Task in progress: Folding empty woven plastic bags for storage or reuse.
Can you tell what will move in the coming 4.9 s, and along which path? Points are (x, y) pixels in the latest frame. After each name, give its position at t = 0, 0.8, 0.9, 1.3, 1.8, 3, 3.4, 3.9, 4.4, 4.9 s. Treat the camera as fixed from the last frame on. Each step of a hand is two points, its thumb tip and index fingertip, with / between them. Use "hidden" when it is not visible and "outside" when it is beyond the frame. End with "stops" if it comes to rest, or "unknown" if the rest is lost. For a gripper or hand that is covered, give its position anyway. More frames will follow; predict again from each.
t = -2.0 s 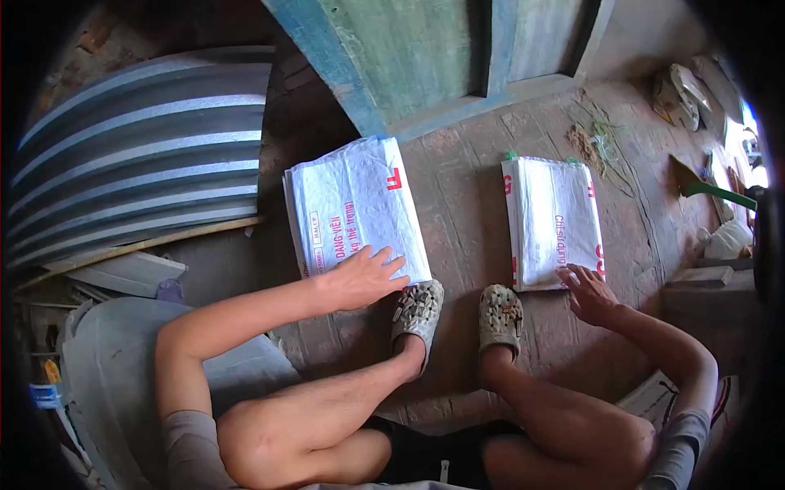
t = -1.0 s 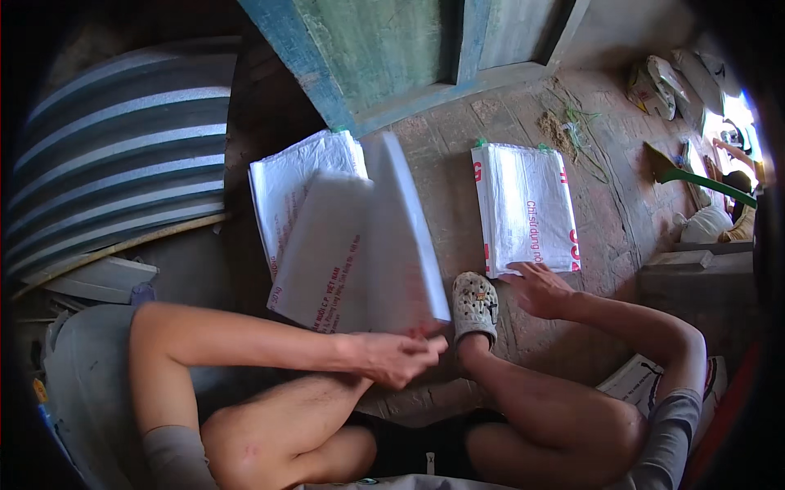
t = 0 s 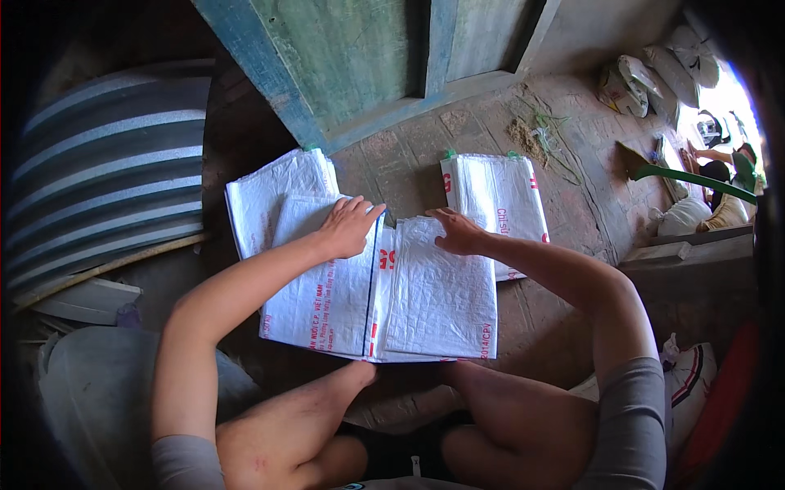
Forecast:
white woven bag with red 551F print and blue seam: (386, 284) (381, 285) (383, 285) (383, 285) (384, 285) (393, 283) (396, 280) (392, 224) (403, 181) (379, 189)
left hand: (360, 230)/(381, 206) (358, 220)/(360, 210) (360, 217)/(364, 207) (364, 215)/(370, 197) (367, 222)/(372, 203) (295, 231)/(276, 227) (254, 234)/(259, 228) (182, 238)/(185, 226) (135, 185)/(141, 174) (149, 163)/(157, 158)
right hand: (438, 236)/(428, 213) (421, 233)/(420, 226) (424, 229)/(426, 228) (434, 240)/(439, 239) (451, 244)/(439, 205) (505, 248)/(501, 226) (552, 250)/(548, 238) (600, 183)/(601, 187) (646, 201)/(643, 197) (646, 149)/(650, 148)

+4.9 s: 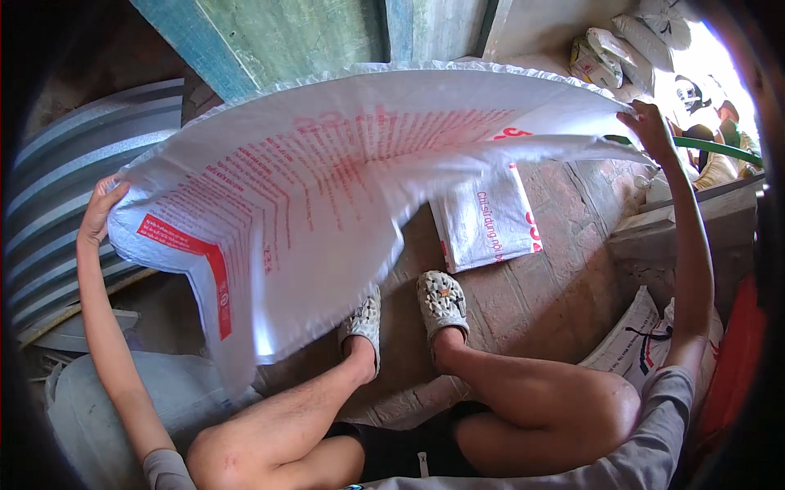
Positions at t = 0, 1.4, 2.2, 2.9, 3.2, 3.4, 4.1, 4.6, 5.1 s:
white woven bag with red 551F print and blue seam: (343, 184) (355, 184) (354, 180) (366, 175) (368, 179) (363, 183) (360, 182) (352, 152) (347, 83)
left hand: (128, 186)/(135, 181) (143, 163)/(137, 163) (304, 331)/(323, 308) (299, 329)/(314, 292) (273, 329)/(283, 299) (248, 331)/(256, 302) (229, 306)/(237, 300) (181, 287)/(180, 285) (118, 143)/(119, 144)
right hand: (621, 112)/(626, 111) (563, 96)/(569, 75) (532, 251)/(527, 214) (534, 246)/(514, 221) (540, 246)/(530, 232) (543, 244)/(539, 239) (565, 217)/(553, 216) (567, 200)/(563, 199) (598, 72)/(593, 72)

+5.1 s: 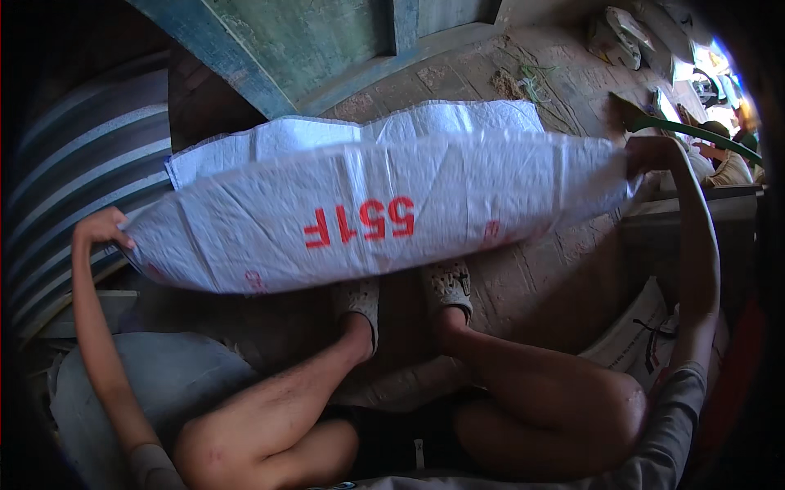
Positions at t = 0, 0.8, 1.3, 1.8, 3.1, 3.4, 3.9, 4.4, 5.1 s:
white woven bag with red 551F print and blue seam: (374, 206) (392, 300) (396, 303) (394, 303) (393, 320) (391, 311) (375, 301) (384, 296) (398, 314)
left hand: (131, 248)/(130, 243) (267, 321)/(255, 302) (360, 365)/(374, 348) (357, 358)/(372, 342) (278, 365)/(298, 355) (242, 360)/(250, 342) (204, 333)/(193, 327) (229, 335)/(226, 328) (313, 376)/(302, 353)
right hand: (631, 180)/(626, 174) (536, 288)/(534, 267) (474, 353)/(456, 344) (472, 352)/(461, 336) (516, 348)/(502, 336) (531, 336)/(523, 321) (536, 319)/(542, 309) (539, 310)/(547, 296) (535, 310)/(536, 309)

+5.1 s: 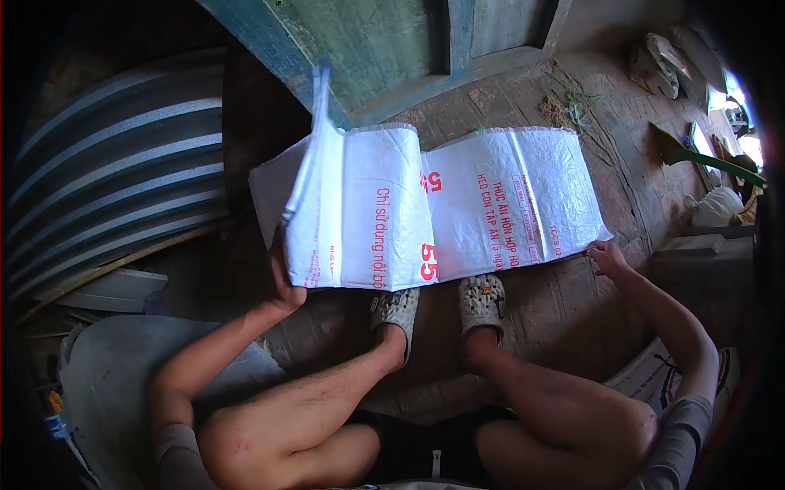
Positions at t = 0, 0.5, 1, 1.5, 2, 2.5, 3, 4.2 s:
white woven bag with red 551F print and blue seam: (429, 211) (439, 213) (449, 213) (444, 215) (424, 222) (418, 220) (443, 217) (466, 220)
left hand: (307, 259)/(300, 221) (376, 270)/(384, 228) (329, 237)/(327, 238) (328, 245)/(325, 236) (328, 251)/(313, 217) (384, 289)/(394, 250) (389, 299)/(403, 267) (391, 297)/(410, 278)
right hand: (588, 252)/(589, 254) (582, 247)/(585, 240) (597, 213)/(605, 209) (596, 208)/(597, 199) (500, 301)/(484, 272) (522, 224)/(526, 225) (558, 221)/(563, 226) (531, 274)/(520, 268)

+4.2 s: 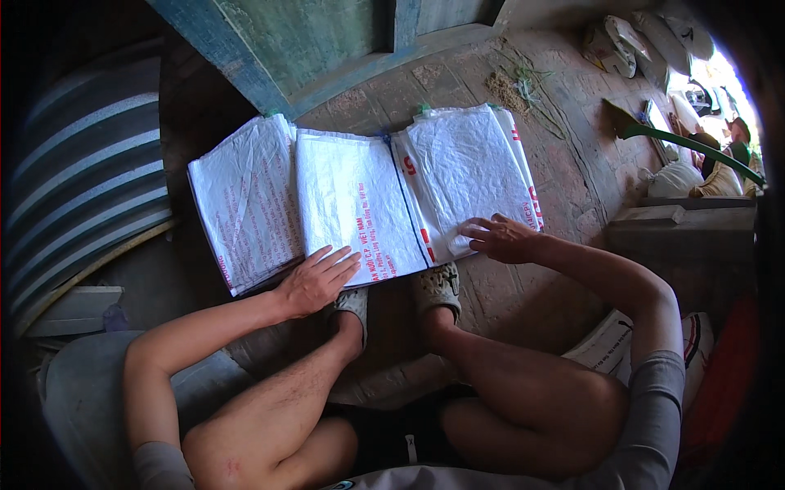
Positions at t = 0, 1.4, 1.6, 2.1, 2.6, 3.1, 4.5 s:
white woven bag with red 551F print and blue seam: (411, 198) (414, 199) (417, 199) (418, 200) (416, 202) (416, 205) (385, 227)
left hand: (338, 287)/(356, 264) (298, 205)/(291, 188) (299, 197)/(296, 186) (307, 202)/(307, 207) (307, 208)/(306, 213) (326, 203)/(322, 202) (350, 216)/(353, 213)
right hand: (485, 251)/(473, 245) (499, 174)/(502, 143) (501, 170)/(500, 144) (514, 153)/(510, 168) (506, 151)/(510, 154) (471, 142)/(475, 141) (372, 275)/(375, 264)

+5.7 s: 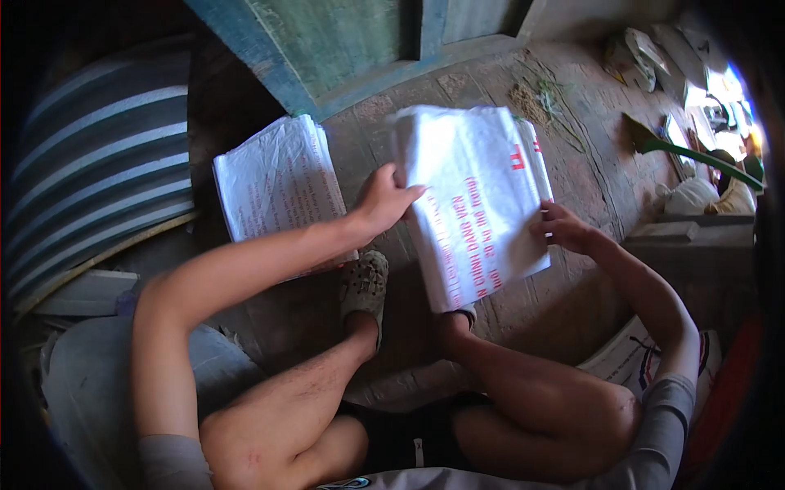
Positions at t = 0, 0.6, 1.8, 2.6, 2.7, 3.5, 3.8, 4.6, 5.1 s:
white woven bag with red 551F print and blue seam: (472, 206) (515, 192) (497, 180) stops
white woven bag with red text and green seam: (282, 190) (282, 190) (282, 190) (266, 205) (267, 204) (292, 232) (294, 237) (294, 252) (369, 231)
left hand: (423, 190)/(410, 181) (370, 238)/(375, 210) (326, 263)/(352, 243) (313, 249)/(344, 248) (315, 252)/(340, 247) (338, 299)/(351, 286) (267, 217)/(261, 204) (329, 229)/(347, 228) (322, 201)/(328, 192)
right hand: (531, 231)/(522, 211) (556, 217)/(555, 208) (516, 222)/(509, 191) (488, 256)/(463, 240) (486, 253)/(462, 236) (489, 254)/(464, 238) (491, 257)/(466, 243) (473, 240)/(461, 222) (506, 173)/(505, 178)

